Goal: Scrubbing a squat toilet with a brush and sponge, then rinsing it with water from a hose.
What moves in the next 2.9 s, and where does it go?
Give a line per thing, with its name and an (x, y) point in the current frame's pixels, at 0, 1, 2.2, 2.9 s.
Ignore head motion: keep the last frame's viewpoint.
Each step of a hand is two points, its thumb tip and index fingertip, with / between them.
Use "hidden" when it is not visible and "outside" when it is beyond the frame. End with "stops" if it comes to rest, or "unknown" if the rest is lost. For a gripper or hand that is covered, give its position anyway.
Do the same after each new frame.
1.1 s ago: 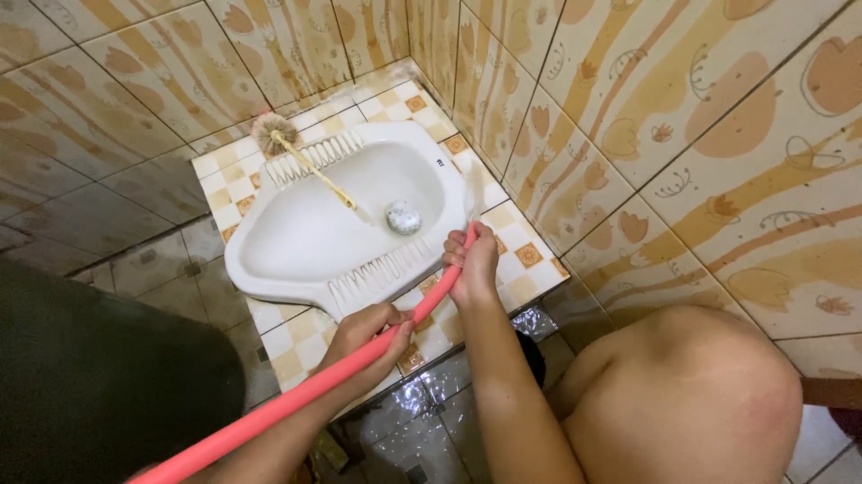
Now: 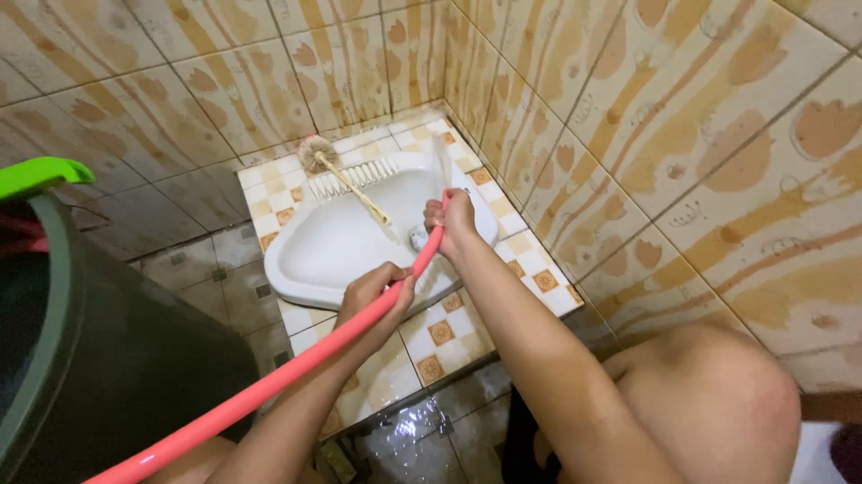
pink water hose: (312, 358) (320, 405) (252, 471) (241, 477)
left hand: (414, 284)/(409, 291) (386, 317)/(381, 327) (326, 357)/(321, 370) (324, 350)/(322, 364)
right hand: (448, 191)/(443, 200) (380, 216)/(383, 226) (315, 261)/(321, 271) (337, 240)/(346, 250)

